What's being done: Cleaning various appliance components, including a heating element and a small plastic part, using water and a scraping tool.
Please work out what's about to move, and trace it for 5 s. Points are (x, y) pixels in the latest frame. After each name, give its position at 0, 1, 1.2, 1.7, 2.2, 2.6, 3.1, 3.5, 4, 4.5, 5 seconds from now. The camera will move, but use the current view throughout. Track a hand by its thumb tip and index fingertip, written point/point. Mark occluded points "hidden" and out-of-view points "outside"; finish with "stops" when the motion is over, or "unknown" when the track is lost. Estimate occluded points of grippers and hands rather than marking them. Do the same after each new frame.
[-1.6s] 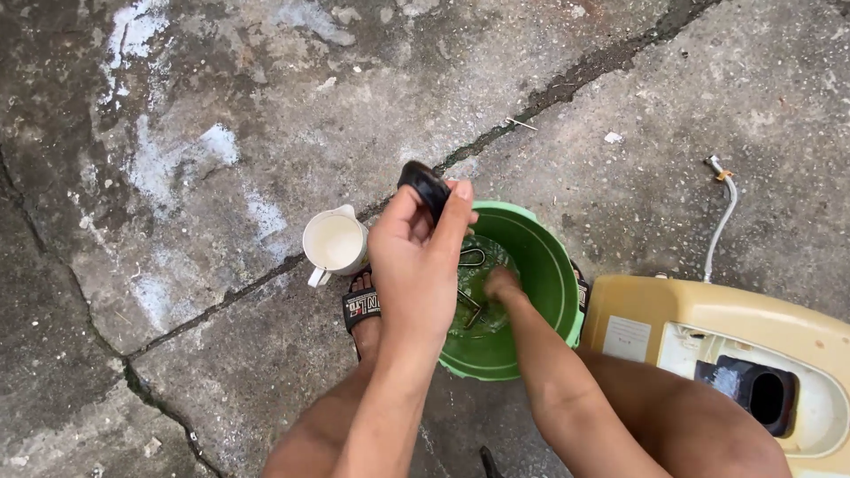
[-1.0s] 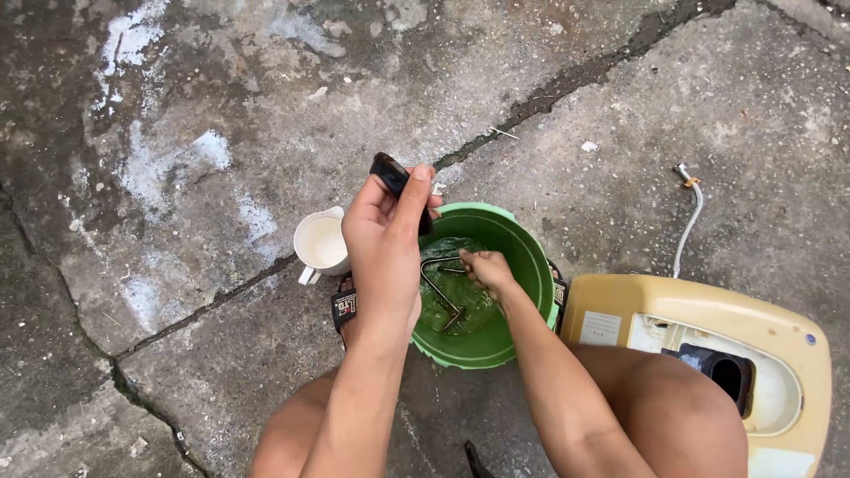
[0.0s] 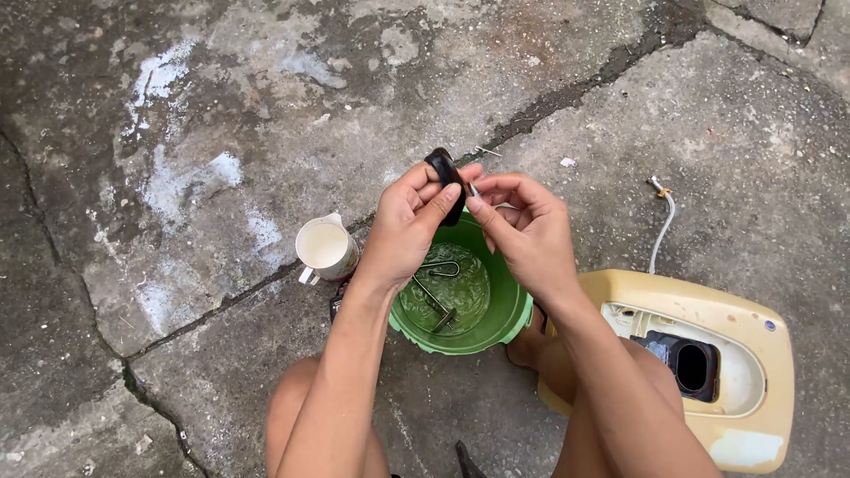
black oval gasket: (448, 185) (417, 172) (420, 166) (433, 164) (443, 170) (447, 177) (445, 173) (454, 175) (452, 180) stops
small metal scraping tool: (477, 194) (498, 202) (494, 207) (474, 202) (471, 198) (470, 188) (469, 199) (475, 192) (473, 195) (474, 202) (480, 208)
left hand: (460, 183)/(467, 170) (420, 155)/(425, 145) (421, 158)/(429, 133) (434, 159)/(446, 135) (445, 160)/(451, 136) (454, 172)/(454, 148) (447, 169)/(448, 148) (458, 168)/(460, 153) (457, 175)/(459, 155) (452, 179)/(454, 160) (456, 180)/(461, 162)
right hand: (473, 202)/(476, 183) (479, 202)/(469, 197) (485, 209)/(461, 184) (471, 215)/(461, 187) (474, 205)/(467, 186) (475, 195)/(478, 190) (475, 208)/(475, 204) (481, 200)/(482, 198) (479, 203)/(478, 201) (484, 211)/(475, 204) (489, 215)/(472, 200)

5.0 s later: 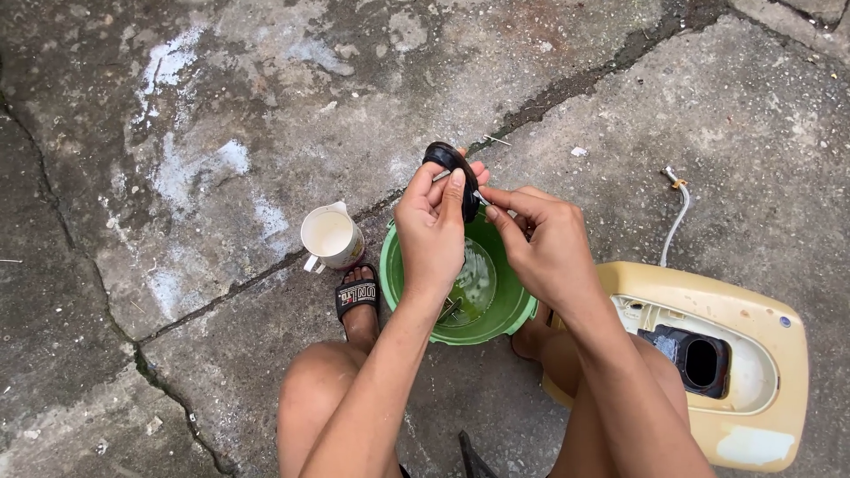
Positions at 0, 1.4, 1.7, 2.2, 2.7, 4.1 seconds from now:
black oval gasket: (457, 178) (452, 178) (454, 182) (456, 184) (454, 186) (442, 193)
small metal scraping tool: (485, 202) (480, 206) (478, 194) (476, 198) (475, 198) (464, 209)
left hand: (460, 172)/(466, 153) (456, 173)/(461, 156) (458, 178)/(462, 161) (462, 180)/(465, 162) (459, 182)/(464, 168) (442, 181)/(461, 181)
right hand: (494, 209)/(476, 193) (488, 211)/(470, 197) (489, 204)/(474, 191) (482, 205)/(472, 198) (482, 205)/(472, 198) (463, 214)/(458, 215)

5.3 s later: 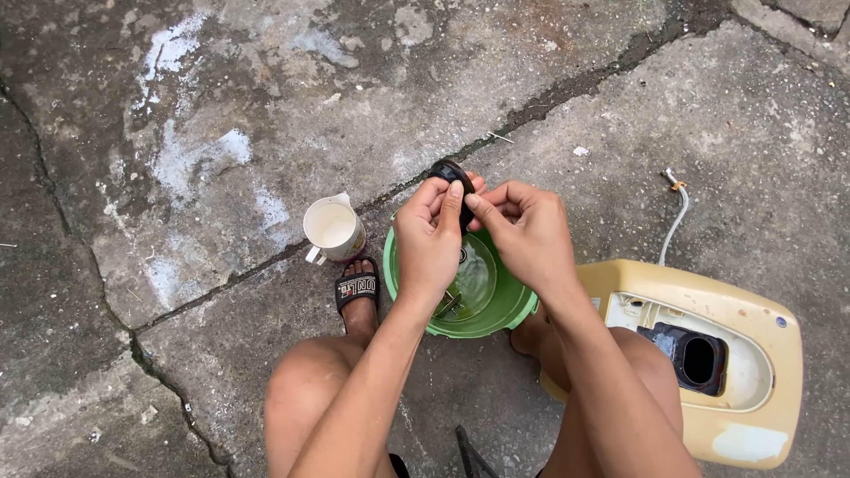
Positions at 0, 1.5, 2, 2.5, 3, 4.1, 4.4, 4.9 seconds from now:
small metal scraping tool: hidden (501, 194) (477, 208) (473, 202) stops
left hand: (459, 183)/(474, 180) (451, 172)/(466, 175) (454, 175)/(462, 160) (458, 179)/(477, 171) (447, 174)/(469, 168) (453, 181)/(475, 175) stops
right hand: (470, 199)/(469, 209) (507, 203)/(485, 191) (486, 222)/(480, 204) (482, 212)/(477, 204) (479, 208)/(473, 200) (478, 212)/(474, 208) (478, 209)/(474, 207) (474, 204)/(470, 206)

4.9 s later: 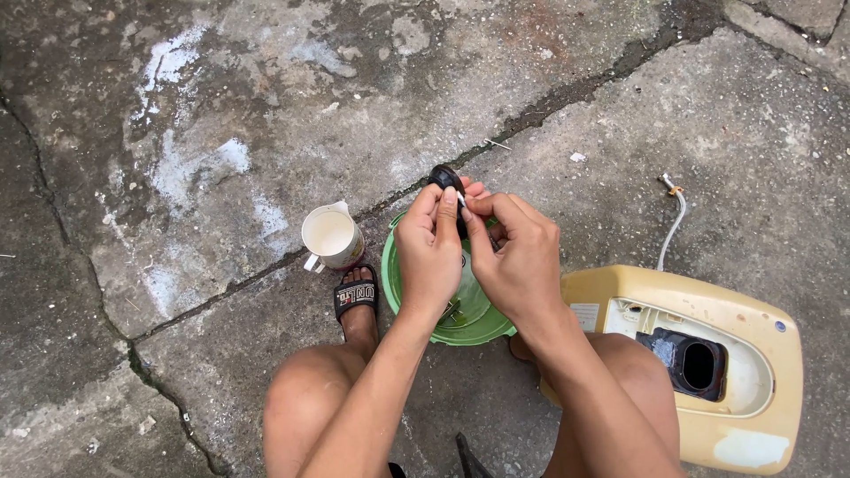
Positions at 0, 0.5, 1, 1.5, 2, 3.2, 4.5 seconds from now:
left hand: (450, 190)/(470, 180) (441, 184)/(462, 175) (448, 183)/(468, 174) (445, 183)/(464, 176) (450, 186)/(470, 179) (447, 174)/(458, 167) (448, 184)/(463, 169)

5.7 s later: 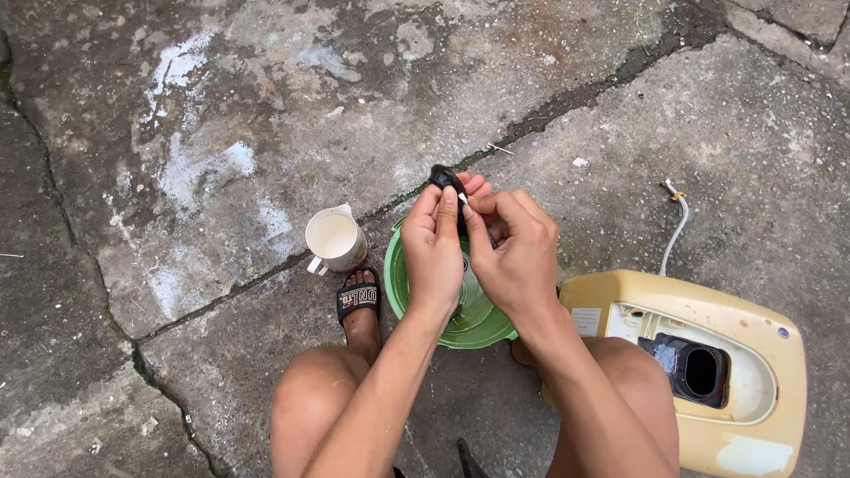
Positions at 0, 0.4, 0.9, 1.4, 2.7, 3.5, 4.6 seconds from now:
small metal scraping tool: (465, 202) (463, 202) (468, 196) (464, 209) (458, 207) (467, 202) (487, 198)
left hand: (452, 189)/(470, 174) (450, 188)/(466, 172) (451, 189)/(468, 173) (440, 182)/(458, 164) (442, 185)/(458, 170) (451, 187)/(468, 172) (475, 196)/(482, 183)
right hand: (472, 209)/(470, 208) (470, 211)/(470, 211) (475, 205)/(474, 207) (472, 219)/(470, 219) (466, 217)/(464, 216) (474, 214)/(472, 213) (497, 206)/(495, 197)

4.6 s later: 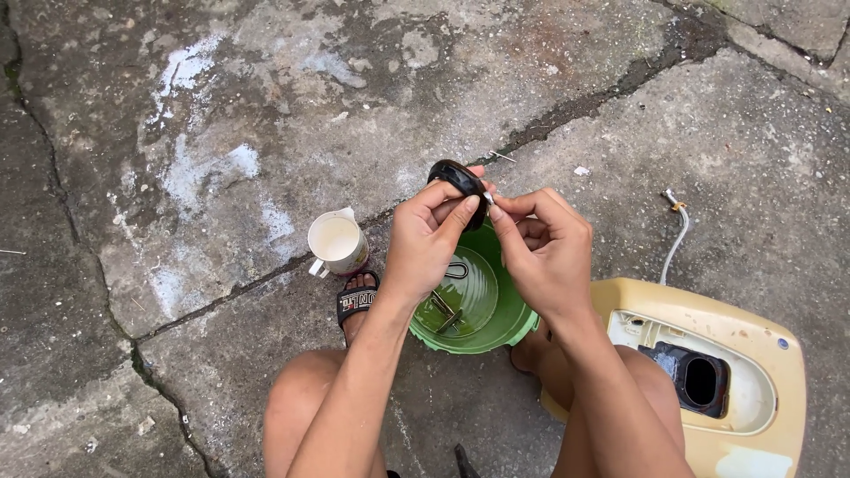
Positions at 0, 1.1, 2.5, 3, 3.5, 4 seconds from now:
small metal scraping tool: (490, 200) (475, 206) (480, 202) (481, 214) stops
left hand: (479, 199)/(486, 186) (460, 187)/(467, 183) (468, 197)/(477, 196) (457, 188)/(470, 186) stops
right hand: (500, 208)/(498, 200) (483, 214)/(480, 211) (488, 210)/(485, 204) (489, 226)/(484, 219) stops

